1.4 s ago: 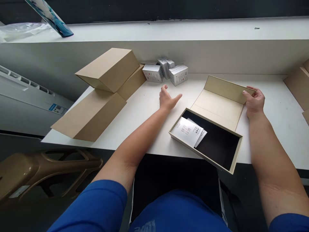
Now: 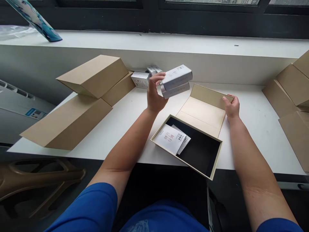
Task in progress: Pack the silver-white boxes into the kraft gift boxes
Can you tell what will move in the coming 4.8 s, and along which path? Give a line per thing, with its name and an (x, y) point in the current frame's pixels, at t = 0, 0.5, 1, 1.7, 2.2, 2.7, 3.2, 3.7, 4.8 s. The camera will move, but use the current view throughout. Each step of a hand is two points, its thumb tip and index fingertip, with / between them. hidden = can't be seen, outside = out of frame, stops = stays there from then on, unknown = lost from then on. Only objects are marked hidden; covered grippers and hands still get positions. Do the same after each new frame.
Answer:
kraft gift box: (190, 137) (194, 134) (158, 164) (189, 147) (191, 151) (191, 152) (190, 152) (191, 149) (199, 144)
pair of silver-white boxes: (176, 81) (172, 66) (189, 149) (194, 149) (203, 163) (203, 165) (201, 176) stops
left hand: (177, 91)/(166, 78) (145, 76)/(186, 87) (182, 133)/(213, 141) (165, 147)/(166, 124) (171, 156)/(171, 139) (170, 156)/(170, 139) (170, 157)/(170, 138) (168, 156)/(169, 138) (186, 178)/(190, 158)
right hand: (223, 98)/(227, 96) (228, 94)/(230, 95) (174, 196)/(202, 91) (197, 161)/(191, 136) (203, 174)/(195, 154) (186, 161)/(190, 148) (200, 140)/(199, 135) unknown

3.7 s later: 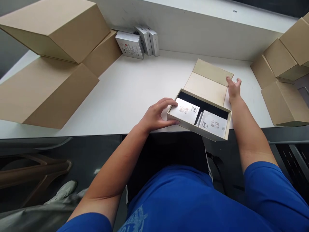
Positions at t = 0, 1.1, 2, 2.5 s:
kraft gift box: (201, 111) (201, 111) (202, 110) (207, 107)
pair of silver-white boxes: (185, 111) (176, 108) (176, 105) (176, 105)
left hand: (177, 123)/(176, 107) (193, 139)/(194, 124) (199, 138)/(194, 123) (184, 130)/(169, 95)

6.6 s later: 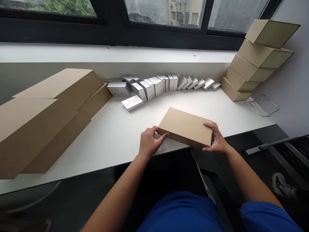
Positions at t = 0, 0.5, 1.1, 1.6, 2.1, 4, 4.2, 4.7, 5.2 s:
kraft gift box: (186, 128) (188, 127) (189, 123) (181, 121) (172, 129) stops
pair of silver-white boxes: (132, 103) (132, 103) (132, 103) (132, 103) (132, 103) (124, 100) (113, 97) (126, 97) (126, 97)
left hand: (167, 133)/(158, 136) (171, 141)/(159, 145) (179, 150)/(177, 125) (160, 136)/(170, 131) (165, 115)/(163, 105) (134, 104)/(116, 93) (128, 98)/(106, 87) (137, 107)/(122, 95) (139, 104)/(125, 95)
right hand: (201, 150)/(203, 124) (205, 137)/(212, 114) (197, 130)/(197, 112) (197, 129)/(195, 112) (244, 125)/(234, 113) (231, 108)/(227, 107) (231, 108)/(227, 107) (228, 111)/(227, 108) (227, 115)/(228, 107)

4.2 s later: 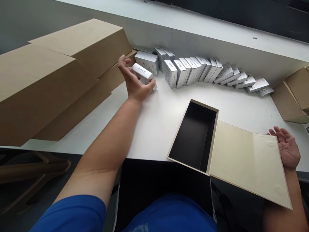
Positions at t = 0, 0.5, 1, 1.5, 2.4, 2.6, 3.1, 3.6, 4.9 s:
kraft gift box: (200, 140) (201, 139) (200, 139) (200, 138) (198, 139) (198, 140) (190, 142) stops
pair of silver-white boxes: (143, 74) (156, 77) (157, 76) (160, 77) (170, 73) (164, 69) (163, 96) (165, 104) (174, 93)
left hand: (157, 79)/(136, 57) (163, 91)/(151, 72) (166, 89)/(154, 73) (160, 79)/(156, 74) (176, 87)/(169, 71) (166, 72)/(169, 68) (153, 93)/(171, 95) (155, 108)/(173, 104) (164, 105)/(168, 95)
right hand: (291, 136)/(281, 130) (284, 138)/(281, 131) (278, 142)/(282, 131) (276, 145)/(284, 132) (279, 142)/(282, 131) (280, 141)/(282, 132) (297, 146)/outside (166, 140)/(172, 85) (171, 117)/(165, 64)

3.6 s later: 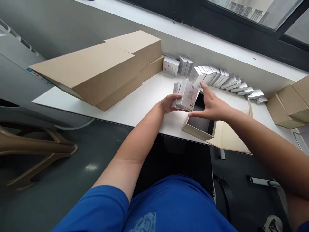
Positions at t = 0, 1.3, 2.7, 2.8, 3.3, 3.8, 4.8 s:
pair of silver-white boxes: (185, 95) (191, 87) (204, 115) (201, 114) (201, 104) stops
left hand: (181, 95)/(190, 96) (185, 95)/(187, 90) (185, 91)/(188, 88) (187, 92)/(189, 89) (196, 107)/(188, 90) (196, 105)/(193, 98) (193, 94)/(191, 97)
right hand: (188, 117)/(195, 80) (193, 101)/(198, 65) (208, 127)/(205, 109) (204, 128)/(201, 110) (203, 113)/(211, 88) (214, 80)/(216, 81) unknown

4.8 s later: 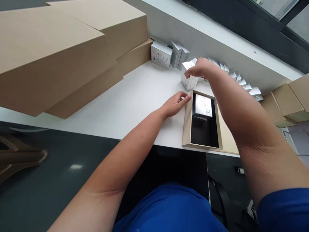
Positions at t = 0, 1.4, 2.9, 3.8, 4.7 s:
pair of silver-white boxes: hidden (183, 97) (203, 84) (214, 135) (216, 143)
single silver-white box: hidden (173, 88) (187, 79) stops
left hand: (192, 95)/(187, 97) (189, 91)/(175, 71) (198, 109)/(190, 77) (202, 122)/(188, 114) (186, 88)/(174, 102)

